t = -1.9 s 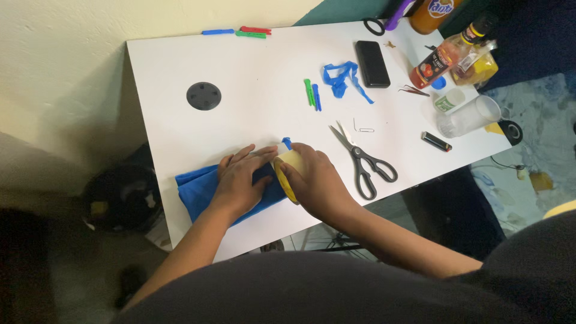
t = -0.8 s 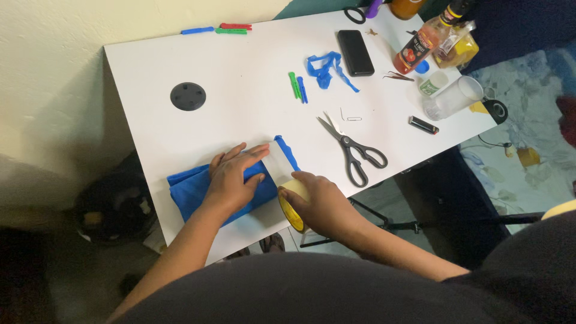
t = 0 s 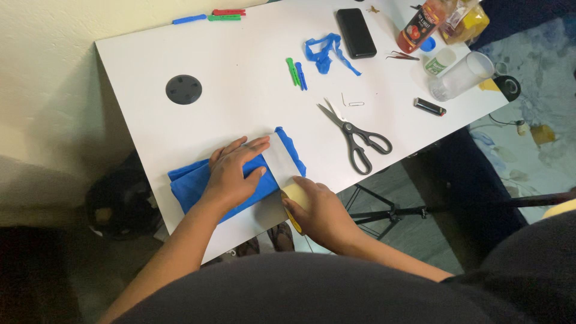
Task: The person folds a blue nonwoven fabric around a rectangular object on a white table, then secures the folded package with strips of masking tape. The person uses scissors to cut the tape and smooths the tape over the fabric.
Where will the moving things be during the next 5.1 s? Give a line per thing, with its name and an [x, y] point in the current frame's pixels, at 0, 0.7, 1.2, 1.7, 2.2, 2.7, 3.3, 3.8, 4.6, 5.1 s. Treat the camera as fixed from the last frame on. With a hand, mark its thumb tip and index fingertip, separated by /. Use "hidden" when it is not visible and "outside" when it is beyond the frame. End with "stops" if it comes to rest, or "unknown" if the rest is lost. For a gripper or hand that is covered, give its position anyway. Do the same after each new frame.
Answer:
roll of masking tape: [296, 205] [295, 222] [299, 223] [304, 226] [303, 222] [302, 224] [289, 224] [290, 221] stops
black-handled scissors: [352, 133] [352, 133] [352, 133] [352, 133] [352, 133] [352, 133] [352, 133] [341, 125] [339, 124] [367, 130]
left hand: [262, 172]/[269, 146] [276, 208]/[275, 156] [274, 209]/[277, 156] [281, 207]/[278, 156] [278, 199]/[275, 150] [271, 198]/[271, 149] [292, 211]/[268, 204] [286, 206]/[276, 199] stops
right hand: [285, 201]/[298, 181] [299, 205]/[297, 192] [298, 210]/[311, 207] [300, 211]/[306, 214] [300, 203]/[304, 210] [295, 205]/[302, 212] [301, 203]/[294, 211] [352, 137]/[354, 127] [342, 148]/[355, 138] [370, 148]/[372, 139]

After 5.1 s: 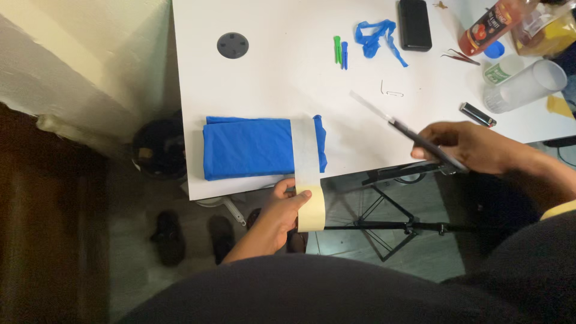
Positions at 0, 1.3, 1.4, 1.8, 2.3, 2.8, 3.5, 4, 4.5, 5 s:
roll of masking tape: [311, 208] [305, 213] [304, 213] [304, 214] [301, 218] [272, 227] [250, 210] [230, 155] [205, 86] [218, 81]
black-handled scissors: [409, 134] [364, 183] [363, 183] [349, 183] [347, 190] [390, 132] [363, 135] [365, 141] [361, 131] [361, 131]
left hand: [309, 192]/[302, 184] [306, 195]/[300, 185] [305, 195]/[300, 185] [304, 196]/[300, 188] [302, 202]/[297, 195] [265, 210]/[265, 206] [237, 183]/[241, 181] [231, 144]/[227, 123] [225, 112]/[235, 62] [237, 101]/[253, 57]
right hand: [412, 157]/[419, 150] [375, 196]/[386, 189] [376, 196]/[385, 189] [363, 198]/[377, 191] [363, 203]/[380, 202] [399, 151]/[410, 157] [383, 155]/[389, 146] [381, 149]/[389, 131] [311, 196]/[308, 141] [316, 198]/[321, 142]

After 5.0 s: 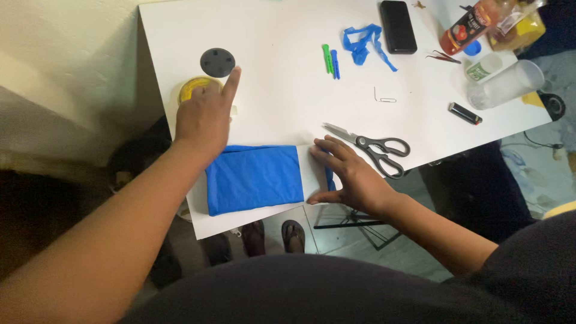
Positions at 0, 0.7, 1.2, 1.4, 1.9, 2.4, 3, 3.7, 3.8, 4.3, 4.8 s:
blue fabric-wrapped package: [270, 177] [255, 176] [280, 172] [289, 177] [290, 172] [282, 166] [292, 164] [293, 174] [295, 177] [284, 161] [282, 157]
left hand: [221, 114]/[234, 66] [304, 201]/[293, 132] [260, 173]/[209, 141] [227, 161]/[203, 148] [248, 144]/[243, 145] [262, 176]/[252, 160] [265, 203]/[264, 200] [261, 200]/[240, 184] [264, 206]/[238, 187] [264, 203]/[248, 171] [263, 199]/[251, 171]
right hand: [314, 206]/[312, 148] [306, 197]/[299, 137] [333, 179]/[310, 122] [334, 175]/[317, 114] [300, 194]/[263, 144] [306, 193]/[283, 143] [296, 193]/[276, 172] [305, 199]/[279, 185] [301, 197]/[278, 173] [294, 182]/[265, 172] [287, 187]/[263, 175]

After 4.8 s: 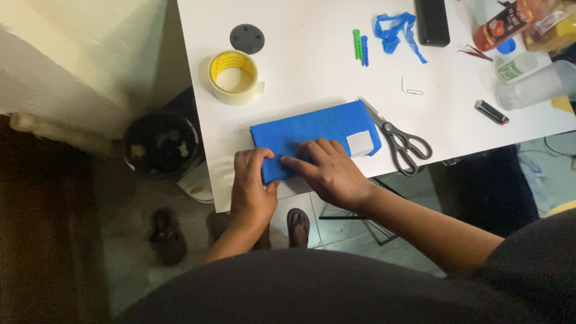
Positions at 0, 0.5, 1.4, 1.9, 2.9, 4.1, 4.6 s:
roll of masking tape: [234, 77] [234, 77] [268, 146] [302, 178] [306, 194] [296, 202] [301, 207]
left hand: [280, 184]/[272, 154] [250, 120]/[250, 90] [275, 146]/[275, 143] [282, 167]/[261, 178] [266, 158]/[262, 161] [277, 167]/[272, 169] [281, 155]/[275, 157]
right hand: [306, 173]/[284, 159] [331, 164]/[338, 137] [274, 198]/[298, 161] [295, 208]/[316, 161] [294, 224]/[303, 162] [276, 216]/[289, 189] [278, 213]/[302, 182]

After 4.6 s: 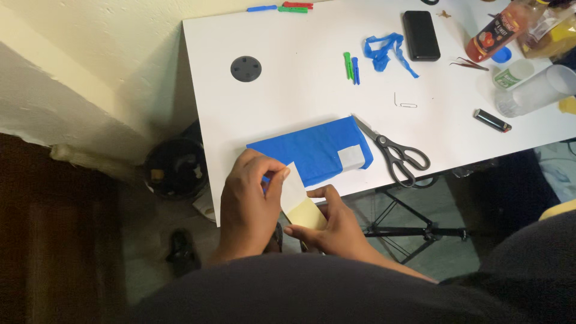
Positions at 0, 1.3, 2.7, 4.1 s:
left hand: [285, 172]/[280, 174] [291, 165]/[289, 164] [291, 165]/[286, 162] [285, 185]/[284, 165]
right hand: [286, 228]/[309, 196] [309, 214]/[305, 220] [305, 214]/[302, 221] [299, 217]/[299, 224]

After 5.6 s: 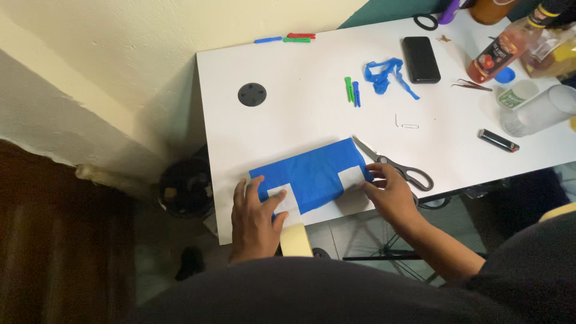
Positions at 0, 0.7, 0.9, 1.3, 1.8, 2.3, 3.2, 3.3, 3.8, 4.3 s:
blue fabric-wrapped package: [311, 176] [311, 179] [309, 176] [312, 173] [318, 159] [322, 152] [318, 151] stops
roll of masking tape: [295, 242] [295, 242] [295, 242] [291, 232] [295, 205] [298, 189] [293, 183] [294, 186] [299, 202] [295, 199]
left hand: [283, 219]/[280, 193] [287, 216]/[280, 192] [283, 214]/[276, 189] [280, 203]/[271, 178] [284, 174]/[274, 158] [293, 156]/[288, 145] [288, 155]/[282, 148] stops
right hand: [362, 185]/[370, 169] [353, 195]/[366, 170] [347, 189]/[360, 167] [354, 170]/[375, 144] [355, 140]/[369, 128] [356, 127]/[376, 119] [286, 184]/[289, 192] [286, 186]/[290, 194] [292, 202]/[299, 211] [288, 199]/[295, 208]

